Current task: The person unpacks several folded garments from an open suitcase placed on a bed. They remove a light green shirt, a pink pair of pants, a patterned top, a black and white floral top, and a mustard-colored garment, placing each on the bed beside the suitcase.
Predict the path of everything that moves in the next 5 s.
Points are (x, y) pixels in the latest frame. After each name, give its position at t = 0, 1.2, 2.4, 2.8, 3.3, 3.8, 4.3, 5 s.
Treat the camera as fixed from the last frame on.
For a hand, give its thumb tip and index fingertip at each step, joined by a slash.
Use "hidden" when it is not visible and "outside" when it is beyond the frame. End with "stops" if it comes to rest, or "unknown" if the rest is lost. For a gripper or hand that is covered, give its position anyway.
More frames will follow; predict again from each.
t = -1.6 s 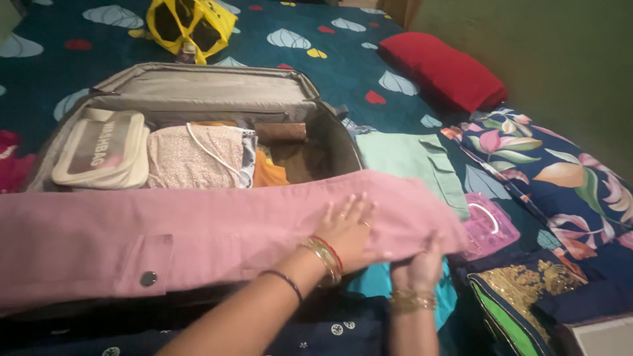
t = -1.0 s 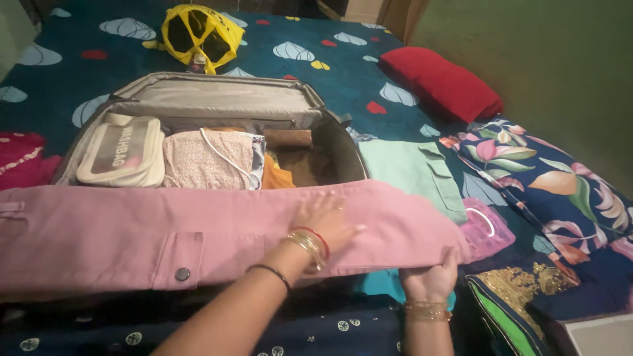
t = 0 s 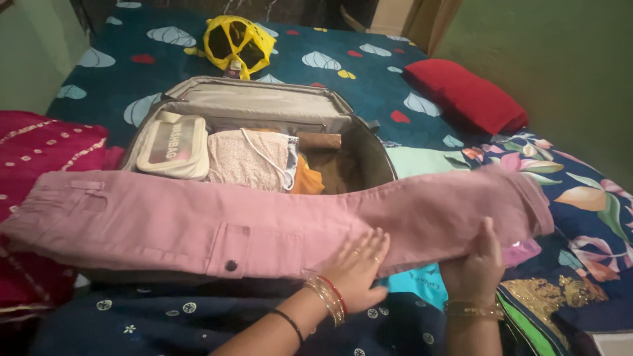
pink cargo pants: (262, 231) (222, 229) (227, 226) (247, 243) (252, 246) (243, 247) (237, 243) (345, 230)
left hand: (385, 283)/(384, 230) (252, 221)/(254, 174) (249, 233)/(252, 187) (285, 260)/(273, 213) (280, 255)/(264, 211) (118, 211)/(22, 226) (82, 195)/(79, 190) (328, 163)/(296, 111)
right hand: (487, 220)/(468, 198) (350, 281)/(348, 232) (364, 211)/(367, 220) (390, 239)/(407, 231) (302, 246)/(311, 206) (274, 257)/(286, 216) (240, 263)/(257, 213) (308, 227)/(295, 214)

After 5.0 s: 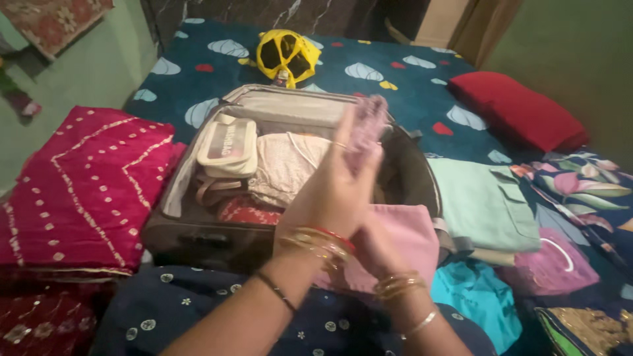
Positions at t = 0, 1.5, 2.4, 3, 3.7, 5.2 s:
pink cargo pants: (386, 218) (354, 238) (346, 242) (345, 240) (345, 233) (415, 149)
left hand: (375, 152)/(349, 107) (318, 198)/(309, 201) (311, 201)/(307, 188) (313, 207)/(310, 190) (313, 194)/(316, 196) (384, 125)/(337, 88)
right hand: (349, 216)/(337, 205) (418, 231)/(431, 207) (311, 195)/(324, 184) (315, 194)/(317, 181) (326, 207)/(326, 192) (377, 194)/(426, 188)

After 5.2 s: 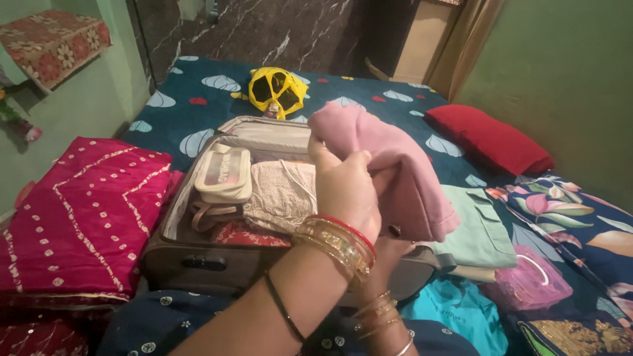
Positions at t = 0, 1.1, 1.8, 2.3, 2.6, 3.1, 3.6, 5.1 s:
pink cargo pants: (394, 173) (372, 209) (366, 211) (389, 196) (421, 208) (513, 207) (478, 197) (459, 209)
left hand: (365, 152)/(325, 122) (337, 214)/(341, 188) (324, 177)/(341, 181) (337, 160)/(357, 162) (377, 168)/(387, 171) (431, 200)/(418, 187) (435, 269)/(417, 221) (414, 277)/(407, 227)
right hand: (363, 214)/(406, 208) (431, 222)/(423, 220) (452, 212)/(404, 208) (467, 272)/(418, 229) (463, 256)/(439, 235) (542, 225)/(524, 205) (495, 214)/(476, 209) (432, 215)/(462, 195)

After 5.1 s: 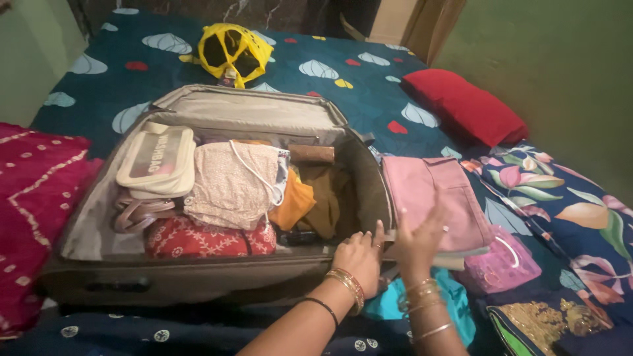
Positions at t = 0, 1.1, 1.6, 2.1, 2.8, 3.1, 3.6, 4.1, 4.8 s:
beige patterned drawstring shorts: (232, 184) (232, 184) (232, 184) (232, 184) (232, 184) (232, 184) (240, 179) (251, 190) (296, 184)
left hand: (383, 282)/(376, 226) (231, 255)/(215, 207) (233, 234)/(229, 223) (233, 230)/(234, 217) (236, 235)/(239, 227) (228, 243)/(238, 224) (239, 210)/(244, 190) (274, 232)/(293, 207) (222, 165)/(270, 178)
right hand: (404, 212)/(438, 189) (329, 244)/(336, 228) (329, 232)/(336, 221) (303, 237)/(310, 221) (384, 198)/(380, 189) (416, 226)/(422, 208) (340, 196)/(337, 186) (299, 172)/(265, 181) (325, 176)/(318, 130)

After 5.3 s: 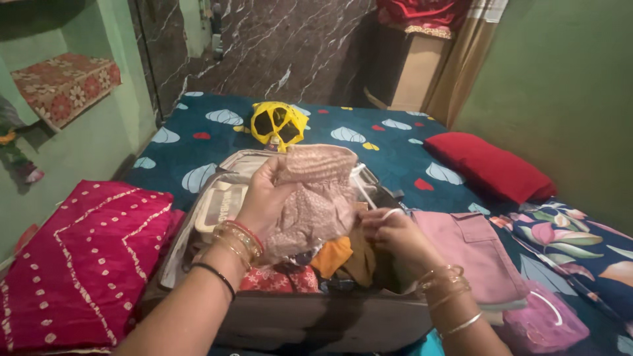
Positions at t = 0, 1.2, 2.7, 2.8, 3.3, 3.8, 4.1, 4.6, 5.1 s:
beige patterned drawstring shorts: (315, 200) (347, 210) (343, 203) (348, 193) (342, 175) (334, 203) (339, 205) (332, 187) (331, 203)
left hand: (296, 185)/(298, 167) (350, 179)/(342, 155) (329, 143)/(336, 125) (337, 141)/(339, 120) (308, 91)/(315, 88) (295, 163)/(307, 160) (314, 135)/(341, 119) (317, 130)/(305, 126) (326, 139)/(307, 133)
right hand: (380, 231)/(367, 215) (354, 180)/(351, 170) (422, 159)/(396, 138) (428, 145)/(407, 126) (410, 112)/(404, 105) (394, 167)/(382, 161) (418, 146)/(391, 128) (420, 144)/(412, 141) (404, 159)/(425, 162)

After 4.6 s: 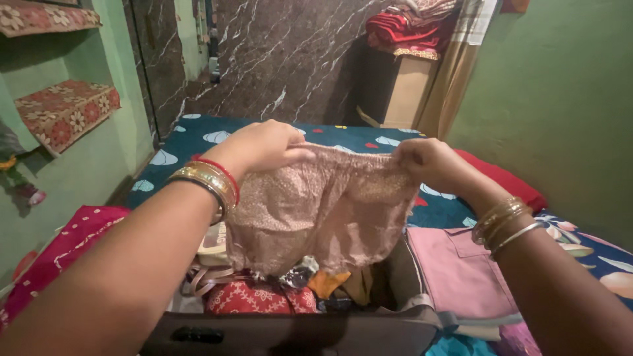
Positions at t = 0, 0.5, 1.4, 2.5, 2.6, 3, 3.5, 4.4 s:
beige patterned drawstring shorts: (321, 208) (321, 224) (325, 246) (313, 221) (310, 218) (307, 219) (309, 213) (293, 207)
left hand: (305, 155)/(294, 150) (314, 163)/(296, 157) (286, 211)/(327, 216) (321, 179)/(333, 172) (304, 178)/(331, 165) (294, 180)/(338, 165) (291, 166)/(333, 149) (283, 154)/(323, 141)
right hand: (406, 167)/(398, 163) (391, 181)/(411, 183) (384, 199)/(399, 196) (327, 228)/(320, 198) (337, 224)/(331, 195) (356, 241)/(356, 196) (375, 225)/(361, 230) (361, 224)/(357, 223)

